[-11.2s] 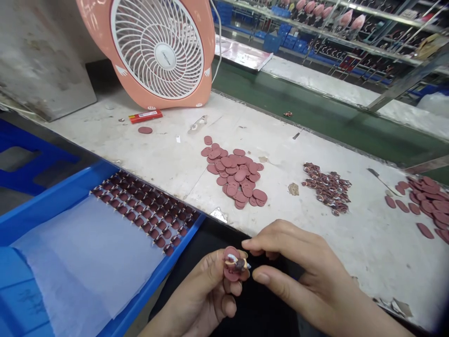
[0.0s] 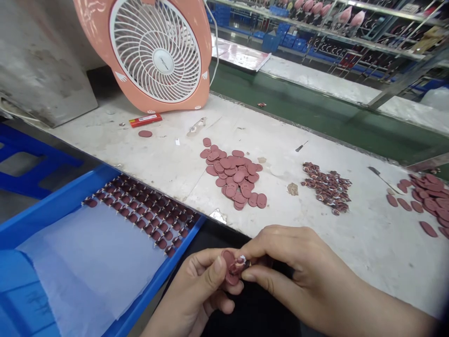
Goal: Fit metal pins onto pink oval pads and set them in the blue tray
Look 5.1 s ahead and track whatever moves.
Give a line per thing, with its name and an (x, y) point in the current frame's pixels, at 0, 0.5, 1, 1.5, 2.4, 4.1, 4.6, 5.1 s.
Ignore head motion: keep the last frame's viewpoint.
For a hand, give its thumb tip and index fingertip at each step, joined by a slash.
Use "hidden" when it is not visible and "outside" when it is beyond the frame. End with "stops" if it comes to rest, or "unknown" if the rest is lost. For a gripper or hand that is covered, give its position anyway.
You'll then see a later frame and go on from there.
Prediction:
pink oval pad: (229, 267) (227, 266) (227, 263) (227, 259) (220, 263) (92, 213) (95, 211) (82, 192)
small metal pin clip: (239, 265) (238, 267) (239, 285) (239, 277) (224, 258) (87, 211) (91, 209) (79, 189)
right hand: (249, 272)/(239, 279) (247, 270)/(236, 279) (249, 286)/(236, 287) (252, 279)/(236, 278) (252, 273)/(237, 253) unknown

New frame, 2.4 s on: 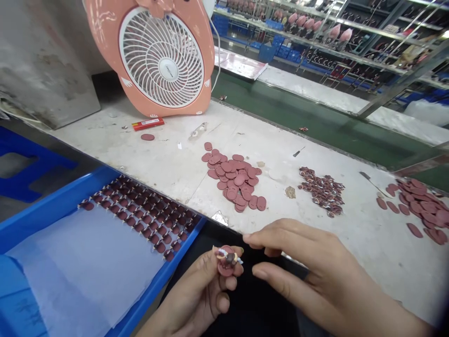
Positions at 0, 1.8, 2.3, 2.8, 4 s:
pink oval pad: (226, 261) (89, 216) (92, 214) (89, 194) hidden
small metal pin clip: (229, 257) (83, 215) (88, 212) (86, 190) hidden
pile of metal pin clips: (323, 190) (323, 190) (323, 190) (323, 190) (324, 206)
left hand: (223, 250)/(234, 251) (90, 218)/(84, 214) (92, 209)/(85, 209) (190, 183)/(193, 173) (212, 176)/(212, 171)

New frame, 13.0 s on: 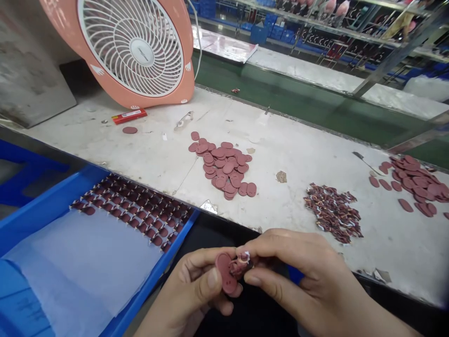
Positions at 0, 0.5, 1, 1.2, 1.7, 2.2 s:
small metal pin clip: (241, 264) (237, 265) (235, 268) (233, 269) (236, 304) (235, 288)
left hand: (227, 270)/(239, 265) (229, 261)/(240, 265) (228, 261)/(236, 254) (227, 259)/(235, 254) unknown
right hand: (246, 275)/(237, 268) (246, 271)/(233, 269) (241, 275)/(232, 279) (243, 273)/(232, 276) (243, 303)/(228, 307) (238, 284)/(225, 281)

